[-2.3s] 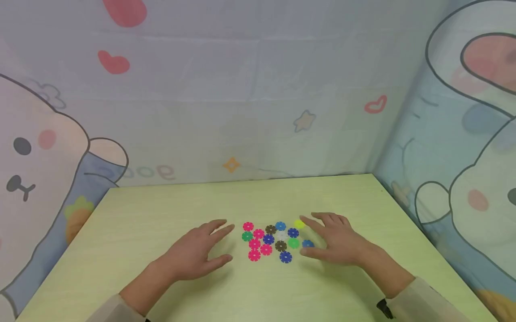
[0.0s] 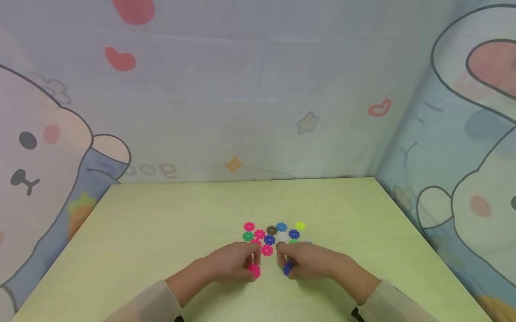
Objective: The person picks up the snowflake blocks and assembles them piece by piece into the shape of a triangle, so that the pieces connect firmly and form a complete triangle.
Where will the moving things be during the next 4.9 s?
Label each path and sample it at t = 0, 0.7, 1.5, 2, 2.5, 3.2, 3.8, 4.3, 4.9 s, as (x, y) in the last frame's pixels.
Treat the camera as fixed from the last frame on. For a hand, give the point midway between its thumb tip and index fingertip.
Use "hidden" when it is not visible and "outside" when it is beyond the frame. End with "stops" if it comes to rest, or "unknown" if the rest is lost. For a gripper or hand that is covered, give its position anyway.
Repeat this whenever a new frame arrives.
pink snowflake block: (255, 271) (252, 234) (259, 237) (260, 237) (259, 234) (256, 237) stops
dark blue snowflake block: (288, 269) (280, 244) (272, 235) (272, 234) (270, 232) (266, 235) stops
left hand: (254, 266) (254, 230) (258, 232) (259, 231) (260, 228) (261, 232) stops
right hand: (282, 264) (277, 239) (271, 232) (270, 231) (270, 231) (266, 233) (281, 233) (301, 241) (304, 242)

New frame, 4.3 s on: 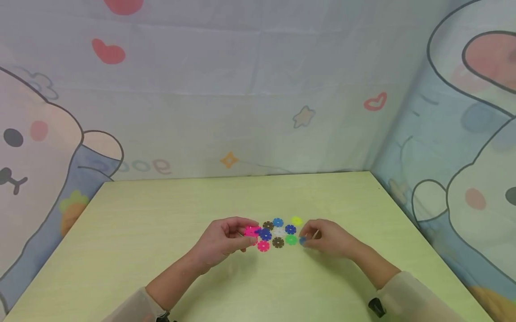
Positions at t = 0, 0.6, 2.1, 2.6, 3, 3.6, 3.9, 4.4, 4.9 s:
light blue snowflake block: (303, 241) (305, 241) (280, 232) (280, 229) (279, 231) (276, 231) (276, 228) (272, 231) (270, 233)
left hand: (257, 230) (256, 231) (260, 232) (261, 230) (262, 229) (262, 227) (264, 227) (268, 229) (267, 230)
right hand: (297, 236) (300, 237) (277, 226) stops

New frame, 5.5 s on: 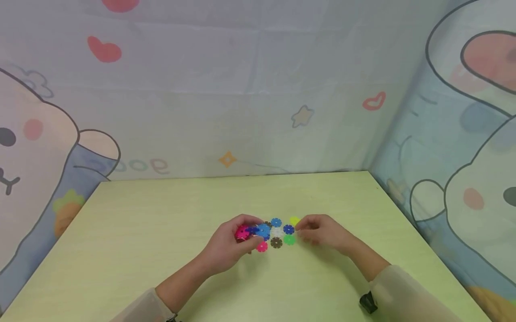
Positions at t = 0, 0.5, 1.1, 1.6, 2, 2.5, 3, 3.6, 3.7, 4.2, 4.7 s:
light green snowflake block: (289, 240) (290, 242) (292, 246) (297, 246) (300, 244) (284, 235) (276, 231) stops
right hand: (292, 227) (289, 240) (289, 241) (291, 241) (295, 240) (281, 230) (274, 227) (272, 226) stops

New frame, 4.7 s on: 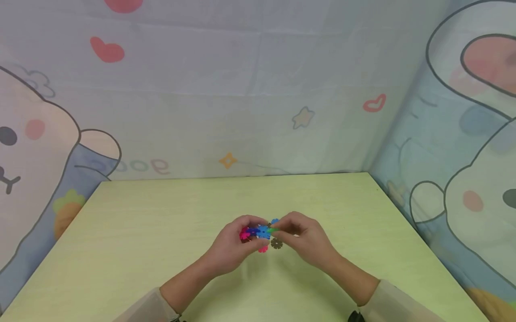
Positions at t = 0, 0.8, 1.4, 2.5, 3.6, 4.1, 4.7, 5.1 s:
yellow snowflake block: (295, 222) (295, 222) (295, 222) (301, 223) (299, 225) (284, 231) (281, 233) (279, 232)
right hand: (270, 228) (285, 226) (296, 219) (297, 219) (293, 221) (280, 226) stops

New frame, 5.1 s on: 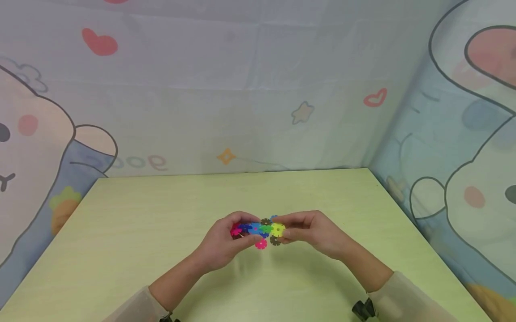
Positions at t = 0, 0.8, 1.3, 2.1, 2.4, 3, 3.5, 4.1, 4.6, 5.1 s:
pink snowflake block: (235, 231) (237, 232) (239, 221) (247, 210) (248, 209) (250, 212) (252, 217) (254, 220) (258, 225) (259, 224)
dark blue snowflake block: (244, 227) (245, 230) (247, 226) (252, 220) (251, 220) (252, 223) (253, 227) (256, 230) (260, 235) (260, 234)
light blue snowflake block: (254, 229) (255, 231) (257, 230) (259, 229) (257, 230) (256, 234) (256, 237) (257, 243) (261, 247) (262, 247)
light green snowflake block: (266, 229) (265, 232) (265, 237) (262, 238) (258, 240) (256, 246) (256, 250) (258, 255) (262, 260) (263, 259)
yellow snowflake block: (277, 230) (275, 235) (273, 241) (267, 246) (261, 248) (256, 254) (257, 258) (258, 264) (262, 269) (263, 270)
brown snowflake block: (275, 241) (275, 241) (275, 241) (275, 241) (275, 241) (275, 241) (277, 244) (277, 230) (272, 222) (271, 221)
left hand: (259, 227) (258, 229) (251, 215) (252, 208) (252, 209) (253, 213) (255, 217) (257, 221) stops
right hand: (275, 222) (272, 227) (269, 236) (263, 238) (269, 228) (275, 235) (275, 239) (276, 225) (272, 218) (271, 218)

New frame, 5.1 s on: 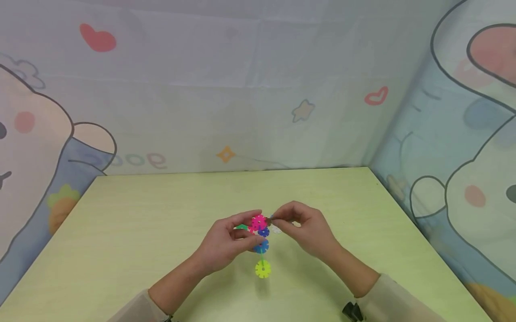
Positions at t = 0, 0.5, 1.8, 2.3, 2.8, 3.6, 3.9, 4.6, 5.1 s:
pink snowflake block: (259, 223) (258, 223) (258, 226) (259, 227) (259, 228) (253, 232) stops
yellow snowflake block: (263, 269) (264, 264) (263, 268) (260, 267) (260, 252) hidden hidden hidden hidden
brown snowflake block: (271, 220) (270, 223) (269, 225) (267, 227) (270, 229) (267, 230) stops
right hand: (271, 217) (270, 221) (268, 223) (266, 226) (271, 223) (267, 222) (272, 219) (285, 219) (285, 221)

